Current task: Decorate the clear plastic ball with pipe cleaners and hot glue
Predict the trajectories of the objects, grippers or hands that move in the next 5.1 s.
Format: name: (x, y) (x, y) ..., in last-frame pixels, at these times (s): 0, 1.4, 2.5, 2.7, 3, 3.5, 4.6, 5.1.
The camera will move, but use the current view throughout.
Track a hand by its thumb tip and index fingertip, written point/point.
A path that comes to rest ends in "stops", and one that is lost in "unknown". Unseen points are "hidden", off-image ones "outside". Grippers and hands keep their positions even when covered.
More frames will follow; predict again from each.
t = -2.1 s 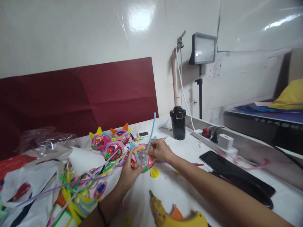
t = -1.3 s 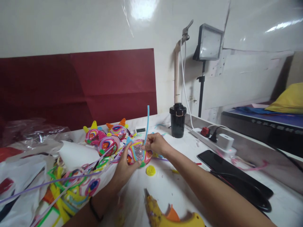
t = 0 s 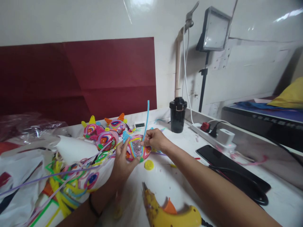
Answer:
yellow hot glue gun: (168, 216) (168, 216) (168, 216) (168, 216) (168, 216) (168, 216) (168, 216) (169, 191)
left hand: (136, 156)/(129, 139) (135, 155)/(132, 139) (138, 151)/(141, 145) (137, 150)/(142, 145) (137, 150)/(141, 146) stops
right hand: (140, 146)/(146, 143) (140, 146)/(146, 142) (142, 145)/(146, 142) (142, 144)/(146, 143) (143, 143)/(148, 143) (145, 137)/(151, 138) (156, 147)/(158, 150) unknown

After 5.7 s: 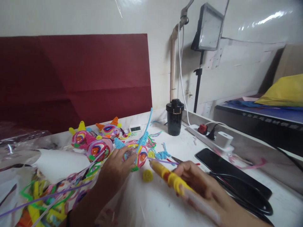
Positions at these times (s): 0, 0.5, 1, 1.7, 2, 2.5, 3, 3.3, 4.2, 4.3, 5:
yellow hot glue gun: (173, 180) (163, 150) (162, 149) (161, 151) (161, 151) (160, 148) (160, 148) (160, 147) (160, 150) (160, 149) (163, 147)
right hand: (180, 188)/(175, 182) (166, 151)/(163, 148) (165, 151)/(161, 149) (163, 154)/(159, 152) (163, 154)/(160, 151) (164, 152)/(163, 148) (164, 151)/(162, 147) (164, 151)/(162, 147) (163, 155)/(162, 148) (163, 153)/(163, 146) (167, 151)/(164, 144)

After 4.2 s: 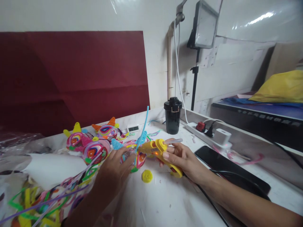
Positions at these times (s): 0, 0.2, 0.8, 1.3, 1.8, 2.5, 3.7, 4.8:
yellow hot glue gun: (159, 150) (159, 149) (163, 146) (166, 167) (162, 189) (155, 222) stops
right hand: (163, 155)/(161, 147) (163, 153)/(162, 145) (167, 151)/(163, 144) (172, 176)/(174, 167) unknown

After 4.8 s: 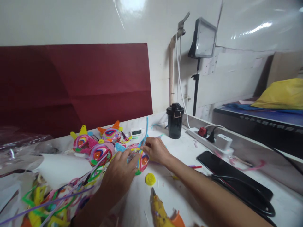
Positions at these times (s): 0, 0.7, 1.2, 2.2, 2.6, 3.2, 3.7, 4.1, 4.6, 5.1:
light blue pipe cleaner: (146, 135) (145, 134) (144, 135) (145, 135) (147, 136) (145, 134) (141, 126) (149, 123) (149, 126) (149, 128)
left hand: (134, 164)/(139, 155) (133, 165)/(138, 153) (132, 168)/(138, 155) (134, 169)/(138, 155) (135, 168)/(139, 156) (129, 169)/(137, 155) (131, 171)/(138, 155) (138, 166)/(140, 154) stops
right hand: (142, 147)/(145, 150) (140, 147)/(143, 151) (140, 147)/(145, 152) (138, 148)/(143, 154) (138, 148)/(143, 154) (138, 143)/(145, 149) (140, 127)/(138, 131) (111, 128)/(112, 125) (113, 131)/(114, 128) (110, 130)/(113, 128)

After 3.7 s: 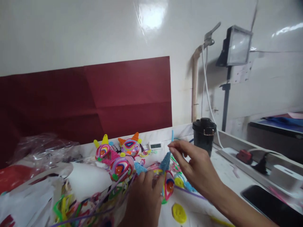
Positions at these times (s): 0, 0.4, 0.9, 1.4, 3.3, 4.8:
light blue pipe cleaner: (171, 145) (175, 139) (175, 143) (175, 144) (175, 142) (172, 145)
left hand: (155, 194)/(163, 176) (164, 190)/(165, 175) (163, 188)/(164, 181) (162, 189)/(164, 181) (163, 188)/(163, 181) (161, 193)/(163, 182)
right hand: (171, 147)/(167, 150) (133, 140)/(133, 136) (132, 141)/(133, 138) (130, 140)/(132, 138) (129, 142)/(129, 138) (128, 156)/(122, 157)

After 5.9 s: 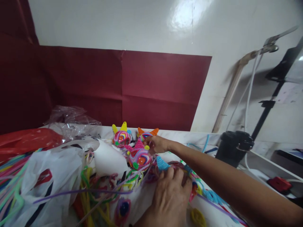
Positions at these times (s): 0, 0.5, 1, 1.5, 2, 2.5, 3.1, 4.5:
light blue pipe cleaner: (205, 149) (204, 149) (204, 150) (205, 150) (205, 149) (202, 152) (196, 151) (195, 150)
left hand: (187, 187)/(188, 180) (188, 190)/(188, 181) (189, 189)/(189, 180) (192, 191)/(188, 182) (190, 190)/(189, 181) (187, 191)/(188, 182) (178, 185)/(188, 174) (179, 186)/(189, 173)
right hand: (150, 156)/(145, 148) (151, 156)/(145, 149) (153, 155)/(146, 149) (151, 155)/(145, 149) (156, 148)/(148, 143) (193, 161)/(192, 163) (194, 169)/(201, 176) (192, 160)/(196, 165)

